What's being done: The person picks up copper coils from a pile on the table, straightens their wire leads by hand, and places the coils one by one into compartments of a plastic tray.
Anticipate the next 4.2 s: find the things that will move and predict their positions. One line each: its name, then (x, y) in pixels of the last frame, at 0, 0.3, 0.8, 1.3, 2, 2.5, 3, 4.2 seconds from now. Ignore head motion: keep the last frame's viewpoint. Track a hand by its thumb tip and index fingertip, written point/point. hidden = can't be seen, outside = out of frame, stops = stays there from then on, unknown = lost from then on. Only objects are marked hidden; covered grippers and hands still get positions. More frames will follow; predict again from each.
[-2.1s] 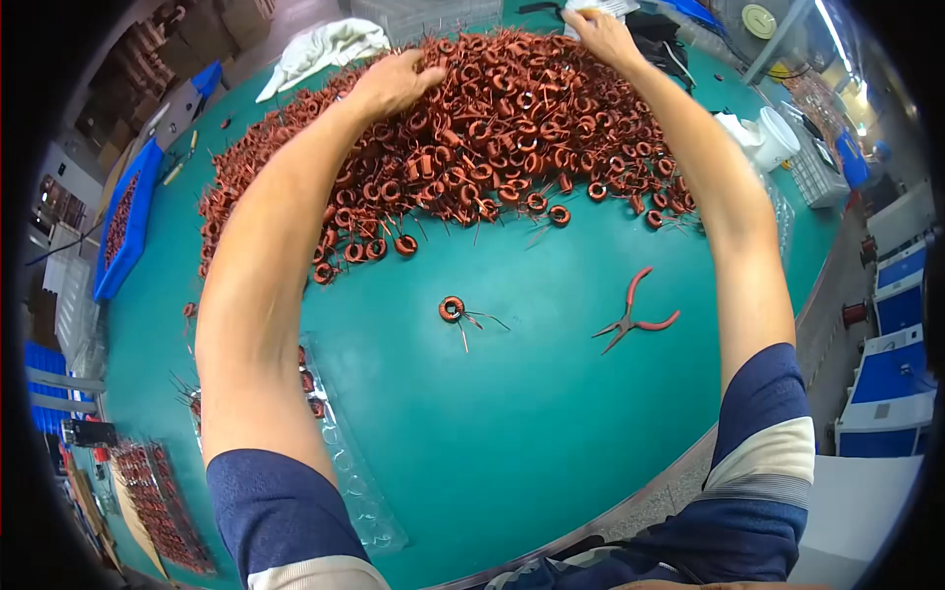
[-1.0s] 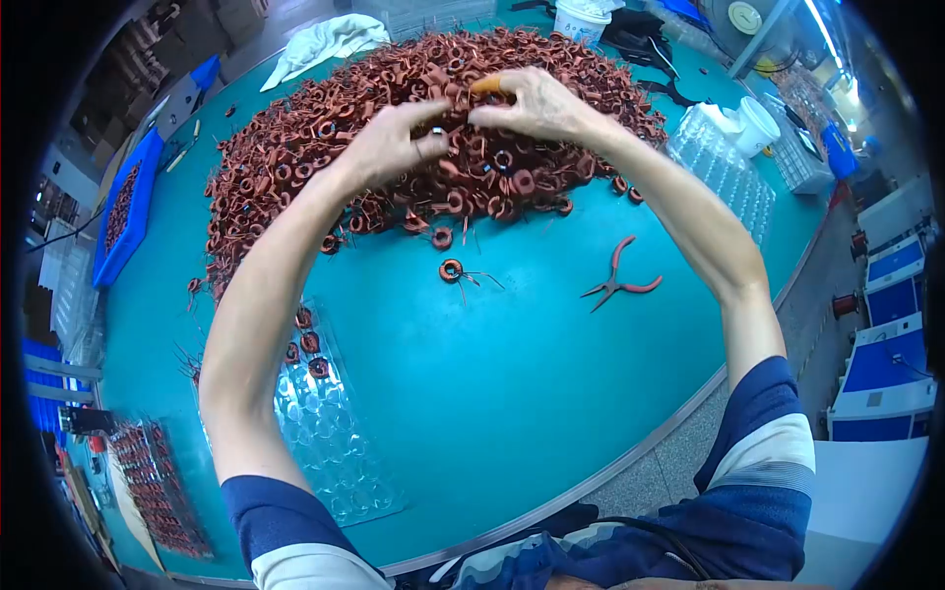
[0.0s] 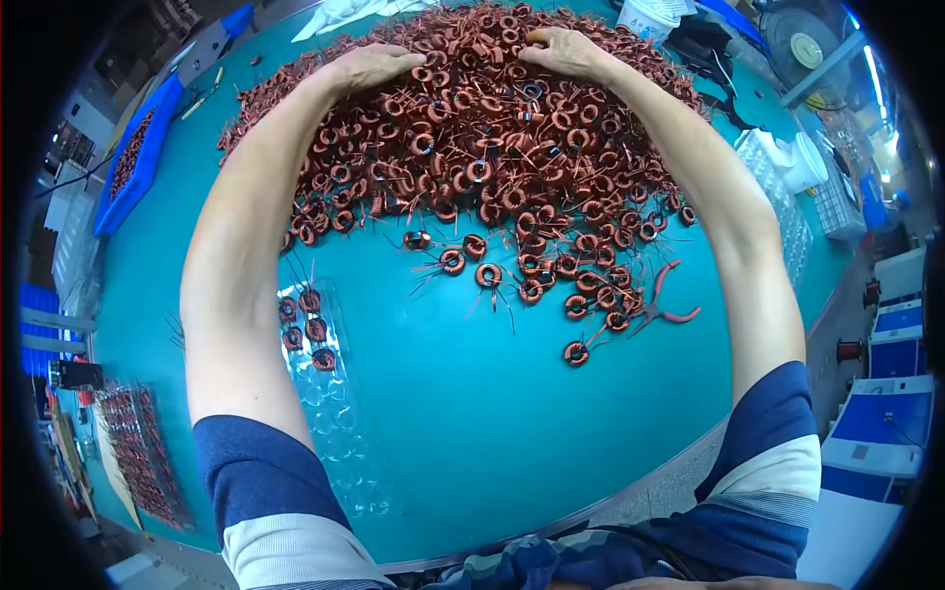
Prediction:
pile of copper coils: (472, 118) (470, 123) (484, 151) (486, 181) (519, 228) (491, 206) stops
red-handled pliers: (653, 310) (653, 310) (653, 310) (653, 310) (653, 310) (692, 317) (755, 308) (761, 329)
clear plastic compartment tray: (313, 406) (313, 406) (313, 406) (313, 406) (313, 406) (313, 406) (286, 430) (273, 460)
left hand: (429, 60)/(407, 57) (436, 70)/(416, 64) (442, 89)/(419, 87) (443, 132)/(419, 114) (441, 212)/(429, 187) (333, 391)/(329, 349) (330, 522)/(306, 488) (439, 537)/(405, 483)
right hand: (519, 54)/(527, 33) (507, 81)/(518, 56) (504, 97)/(515, 92) (496, 147)/(506, 113) (530, 222)/(529, 171) (697, 328)/(702, 302) (743, 319)/(755, 303) (519, 485)/(491, 466)

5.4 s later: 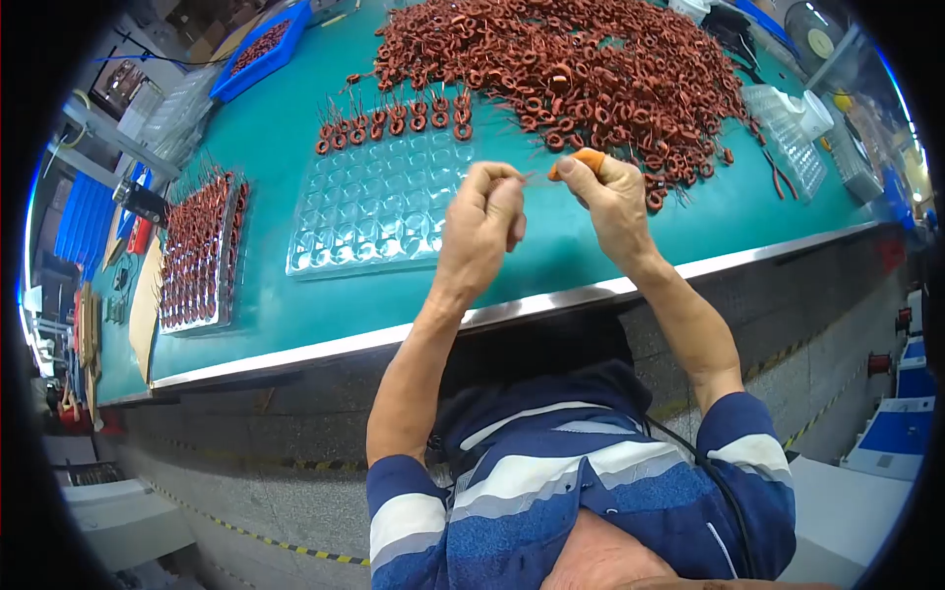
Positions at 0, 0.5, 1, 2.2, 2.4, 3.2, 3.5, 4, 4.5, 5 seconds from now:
clear plastic compartment tray: (381, 195) (381, 195) (381, 195) (381, 195) (381, 195) (381, 195) (381, 195) (381, 195) (379, 195) (368, 231)
copper coil with wire leads: (499, 189) (520, 198) (540, 232) (489, 233) (501, 232) (494, 228) (482, 230) (441, 214) (429, 136) (435, 152)
left hand: (517, 183)/(521, 182) (532, 198)/(533, 184) (536, 233)/(540, 224) (501, 231)/(490, 205) (500, 246)/(502, 216) (493, 230)/(499, 210) (488, 226)/(492, 220) (455, 217)/(444, 198) (424, 272)/(410, 233) (428, 304)/(408, 263)
right hand: (561, 165)/(555, 182) (548, 171)/(535, 193) (560, 183)/(557, 188) (524, 206)/(518, 225) (519, 205)/(515, 224) (527, 209)/(523, 223) (507, 216)/(505, 215) (458, 183)/(467, 184) (428, 119)/(443, 112) (542, 143)/(531, 114)

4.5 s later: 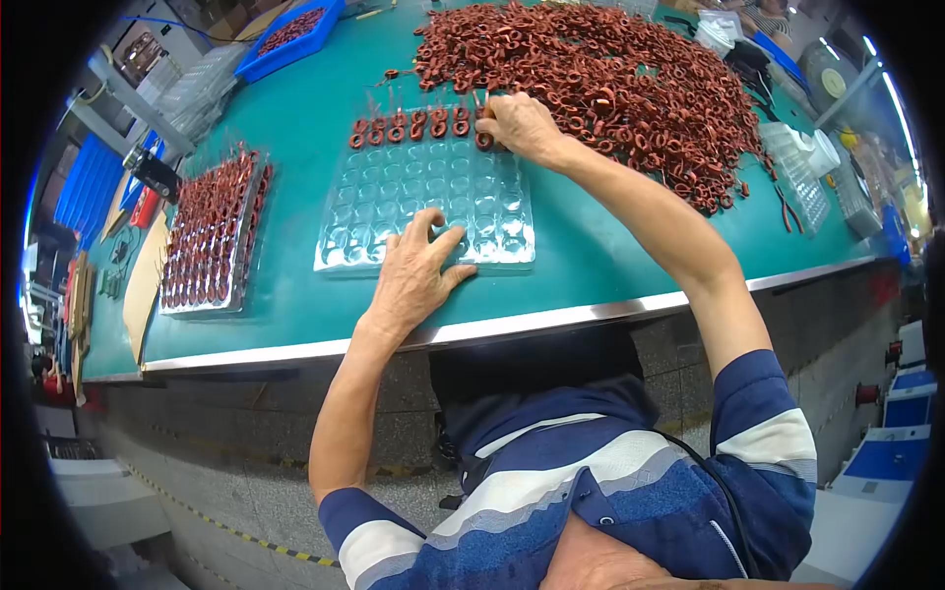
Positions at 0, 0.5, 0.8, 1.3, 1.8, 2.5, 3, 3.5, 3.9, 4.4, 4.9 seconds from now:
clear plastic compartment tray: (424, 192) (414, 229) stops
copper coil with wire leads: hidden hidden (595, 140) (571, 164) (552, 197) (522, 197) (536, 201) (538, 232) (521, 222) (544, 224) (560, 233)
left hand: (469, 274)/(459, 234) (471, 307)/(455, 264) (466, 293)/(447, 251) (570, 156)/(574, 155) (546, 172)/(567, 177) (528, 185)/(535, 179) (543, 206)/(544, 186) (553, 232)/(562, 221) (527, 221)/(540, 219) (542, 239)/(539, 212) (568, 240)/(554, 220)
right hand: (479, 123)/(493, 119) (586, 161)/(578, 132) (587, 123)/(585, 120) (585, 138)/(576, 140) (593, 185)/(593, 179) (568, 170)/(565, 178) (582, 178)/(565, 200) (576, 187)/(569, 203) (569, 183)/(555, 193) (557, 206)/(557, 222) (578, 210)/(576, 220)

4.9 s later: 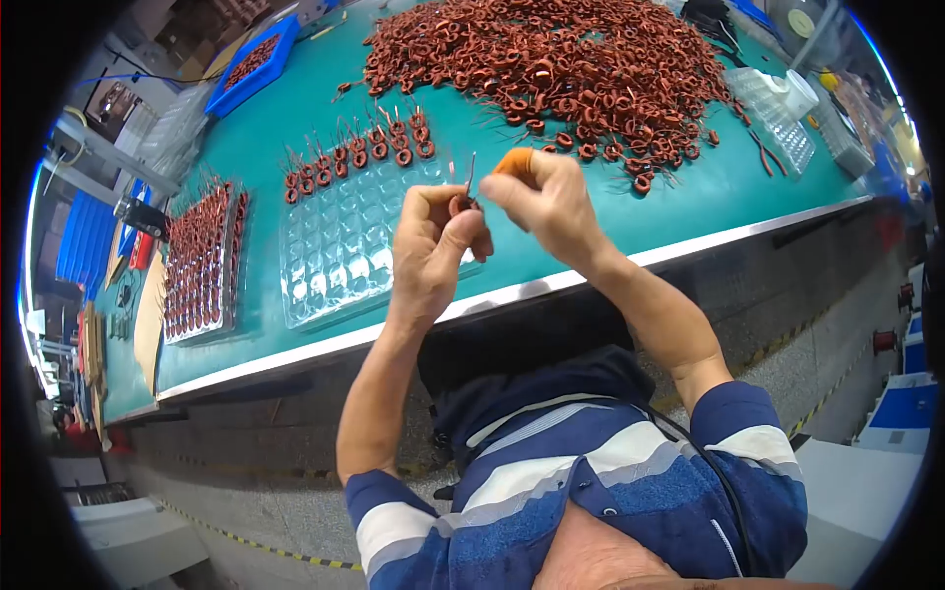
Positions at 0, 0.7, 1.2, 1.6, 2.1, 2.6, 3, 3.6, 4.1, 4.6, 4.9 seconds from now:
copper coil with wire leads: (464, 208) (448, 223) (428, 164) stops
copper coil with wire leads: hidden hidden hidden (537, 139) (499, 181) (496, 183) (470, 188) (441, 198) (449, 206) stops
left hand: (476, 213)/(467, 197) (450, 217)/(453, 217) (425, 241)/(414, 222) (426, 239)/(419, 224) (491, 167)/(506, 166) (511, 193)/(507, 169) (486, 185)/(483, 174) (447, 189)/(456, 183) (463, 196)/(465, 191) (455, 205)/(454, 188) (456, 215)/(451, 199)
right hand: (486, 182)/(493, 193) (436, 205)/(443, 197) (406, 150)/(424, 130) (547, 155)/(537, 145) (504, 188)/(498, 133) (511, 176)/(507, 180) (504, 173)/(513, 176) (482, 195)/(486, 187) (477, 192)/(489, 180) (471, 192)/(462, 206) (483, 180)/(475, 200)

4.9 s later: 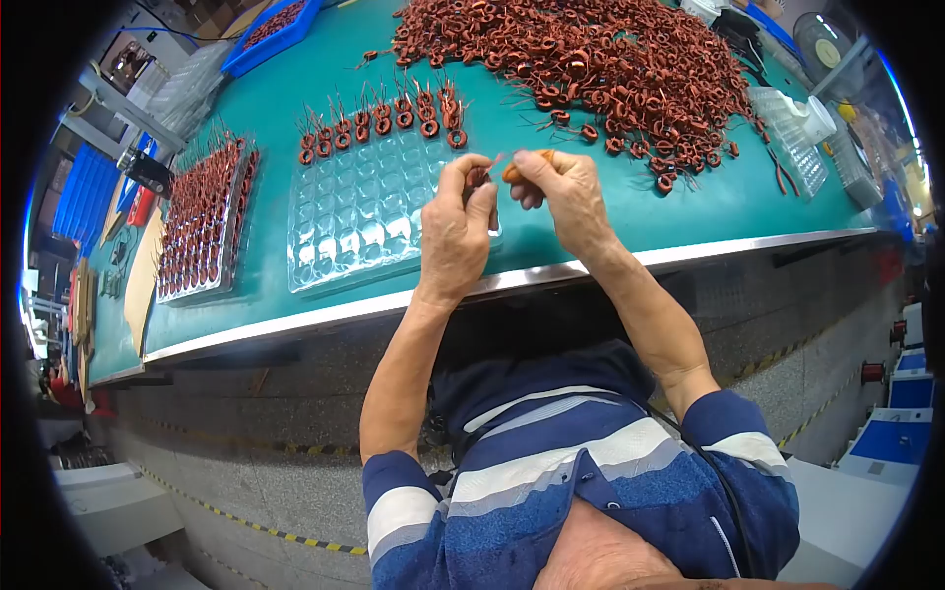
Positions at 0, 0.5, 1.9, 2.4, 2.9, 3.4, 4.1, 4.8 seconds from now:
copper coil with wire leads: (477, 178) (476, 203) (506, 211) (491, 191) (497, 218) (507, 206) (363, 129) hidden
copper coil with wire leads: hidden hidden hidden hidden hidden hidden (578, 129) (612, 136)
left hand: (490, 187)/(486, 170) (491, 203)/(498, 189) (518, 199)/(532, 204) (512, 188)/(505, 178) (515, 237)/(503, 206) (514, 201)/(517, 179) (381, 127)/(378, 126) (447, 114)/(442, 106)
right hand: (521, 155)/(508, 175) (519, 170)/(514, 182) (553, 178)/(532, 180) (535, 177)/(527, 193) (524, 195)/(529, 208) (536, 180)/(528, 181) (579, 137)/(579, 132) (595, 113)/(602, 115)

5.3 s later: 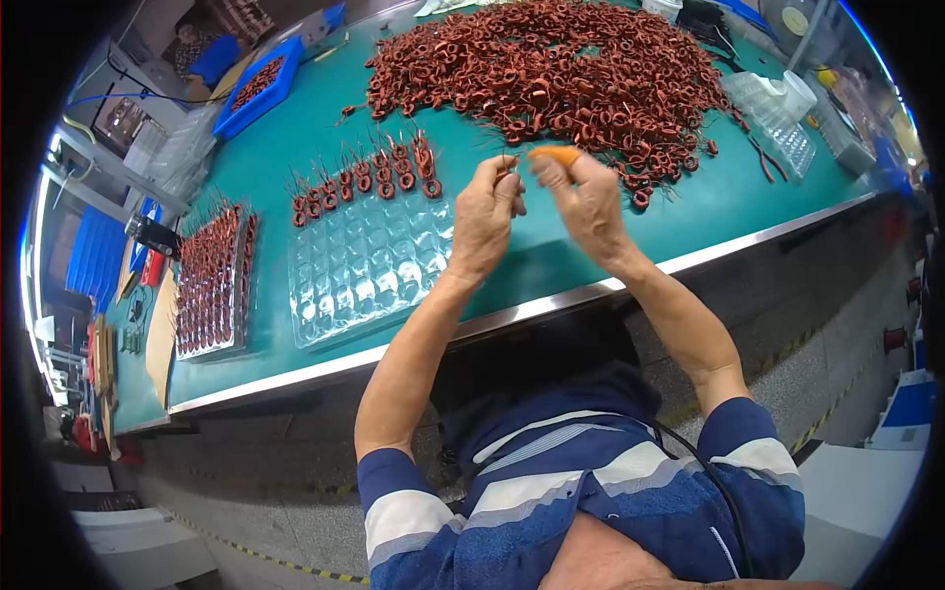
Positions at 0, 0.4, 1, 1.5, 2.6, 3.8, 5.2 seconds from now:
copper coil with wire leads: (505, 174) (513, 205) (499, 203) (468, 196) (462, 233) (480, 248) (352, 195)
left hand: (517, 173)/(519, 164) (530, 204)/(534, 196) (494, 194)/(513, 196) (490, 196)/(490, 177) (475, 226)/(482, 217) (497, 264)/(482, 238) (365, 189)/(360, 188)
right hand: (534, 163)/(535, 161) (521, 174)/(523, 175) (527, 169)/(525, 177) (517, 180)/(494, 191) (497, 213)/(497, 212) (508, 222)/(507, 243) (537, 156)/(533, 148)

